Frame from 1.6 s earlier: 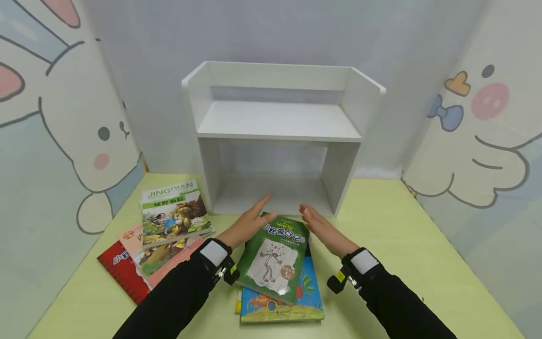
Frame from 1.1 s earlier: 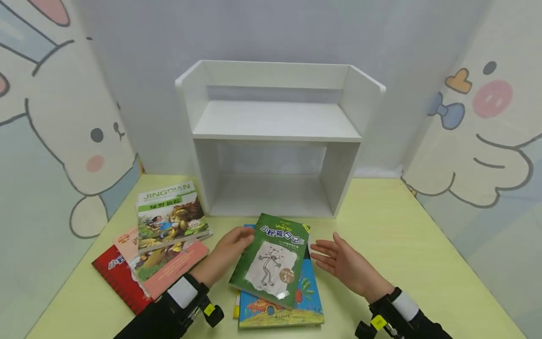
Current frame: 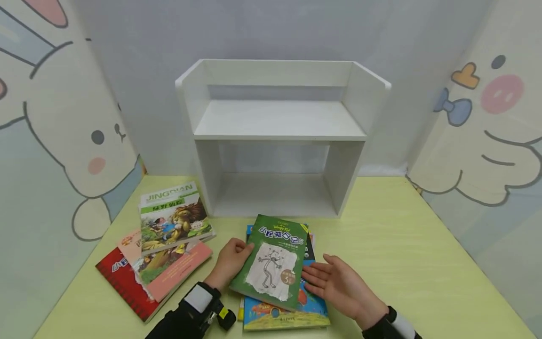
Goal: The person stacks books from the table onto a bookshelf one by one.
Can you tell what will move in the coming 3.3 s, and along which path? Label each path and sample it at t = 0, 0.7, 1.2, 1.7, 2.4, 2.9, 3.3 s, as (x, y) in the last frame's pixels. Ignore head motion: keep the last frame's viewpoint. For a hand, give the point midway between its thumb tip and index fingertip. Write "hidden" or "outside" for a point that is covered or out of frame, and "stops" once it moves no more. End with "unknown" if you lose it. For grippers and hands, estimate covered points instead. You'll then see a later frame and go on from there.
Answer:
green Wimpy Kid book: (271, 261) (280, 259) (288, 251) (286, 232) (284, 189) (281, 157) (281, 147)
left hand: (254, 245) (263, 245) (267, 236) (262, 222) (258, 177) (255, 147) (258, 138)
right hand: (321, 259) (306, 255) (308, 247) (312, 222) (311, 179) (311, 145) (308, 137)

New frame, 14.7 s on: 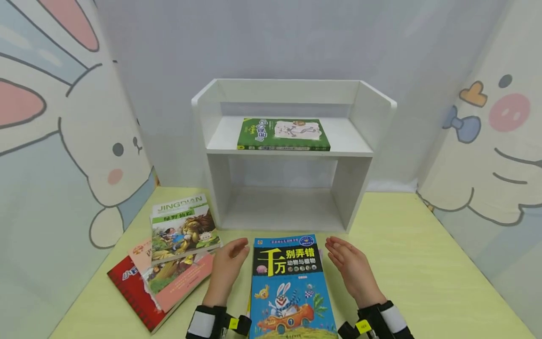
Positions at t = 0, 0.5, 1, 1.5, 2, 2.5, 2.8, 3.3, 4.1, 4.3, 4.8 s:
blue book with rabbit cover: (290, 284) (290, 284) (291, 283) (291, 285) (291, 286) (298, 288) (304, 285) (300, 271) (284, 233) stops
left hand: (253, 242) (251, 263) (259, 269) (261, 269) (261, 269) (266, 271) (271, 271) (272, 259) (263, 229) stops
right hand: (336, 240) (336, 265) (333, 276) (333, 275) (333, 273) (332, 273) (331, 272) (327, 256) (311, 228) (310, 232) (309, 233)

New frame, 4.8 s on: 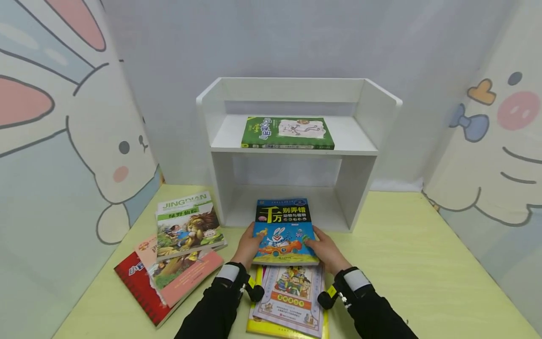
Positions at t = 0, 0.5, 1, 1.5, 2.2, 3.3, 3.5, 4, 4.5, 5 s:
left hand: (264, 225) (266, 222) (265, 221) (262, 225) (261, 205) (275, 199) (274, 200) (273, 200) (264, 213) (259, 215)
right hand: (313, 231) (311, 231) (311, 229) (316, 235) (314, 258) (275, 262) (277, 257) (283, 256) (296, 257) (315, 250)

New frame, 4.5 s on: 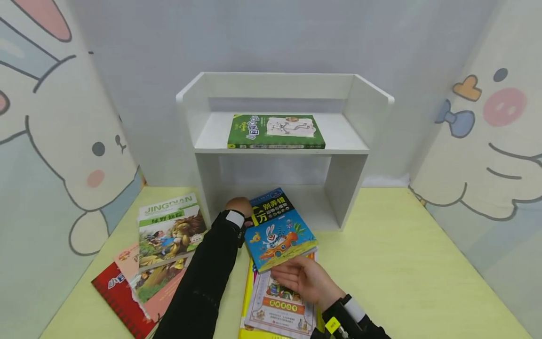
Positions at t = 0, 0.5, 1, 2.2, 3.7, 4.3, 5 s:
blue book with rabbit cover: (276, 227) (278, 225) (276, 220) (272, 217) (270, 213) (269, 210) (270, 207)
left hand: (253, 214) (248, 217) (238, 224) (249, 231) (252, 231) (252, 227) (252, 225)
right hand: (287, 260) (306, 252) (319, 242) (321, 222) (305, 229) (304, 225) (305, 223)

